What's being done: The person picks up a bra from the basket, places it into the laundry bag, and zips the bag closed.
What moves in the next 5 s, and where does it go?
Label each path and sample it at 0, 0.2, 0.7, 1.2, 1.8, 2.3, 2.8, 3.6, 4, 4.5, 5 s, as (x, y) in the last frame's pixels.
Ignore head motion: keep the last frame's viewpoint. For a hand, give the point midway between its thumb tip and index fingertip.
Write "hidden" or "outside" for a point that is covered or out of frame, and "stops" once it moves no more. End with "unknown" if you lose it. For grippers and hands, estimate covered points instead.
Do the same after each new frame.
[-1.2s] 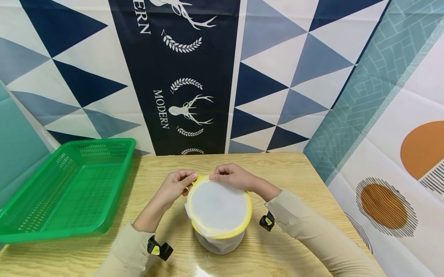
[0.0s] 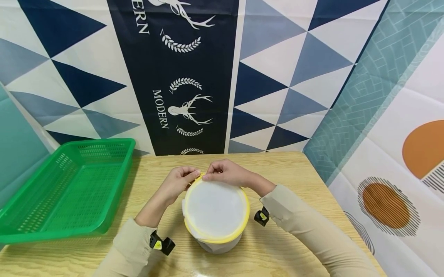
right hand: (213, 180) (214, 180) (217, 181) (219, 180) (220, 178) (213, 179) (215, 181) (219, 182) (220, 183) (223, 183) (213, 180)

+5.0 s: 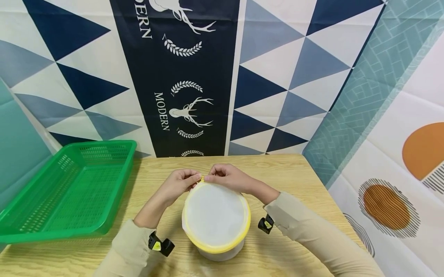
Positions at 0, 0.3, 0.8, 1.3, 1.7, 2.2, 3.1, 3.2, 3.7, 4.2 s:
white mesh laundry bag with yellow rim: (216, 220) (216, 220) (215, 220) (214, 220) (214, 220) (211, 217) (207, 212) stops
left hand: (208, 178) (208, 178) (208, 178) (206, 178) (204, 177) (202, 175) (201, 173) (200, 173) (202, 170) (204, 167)
right hand: (214, 181) (215, 183) (217, 184) (217, 183) (219, 182) (223, 180) stops

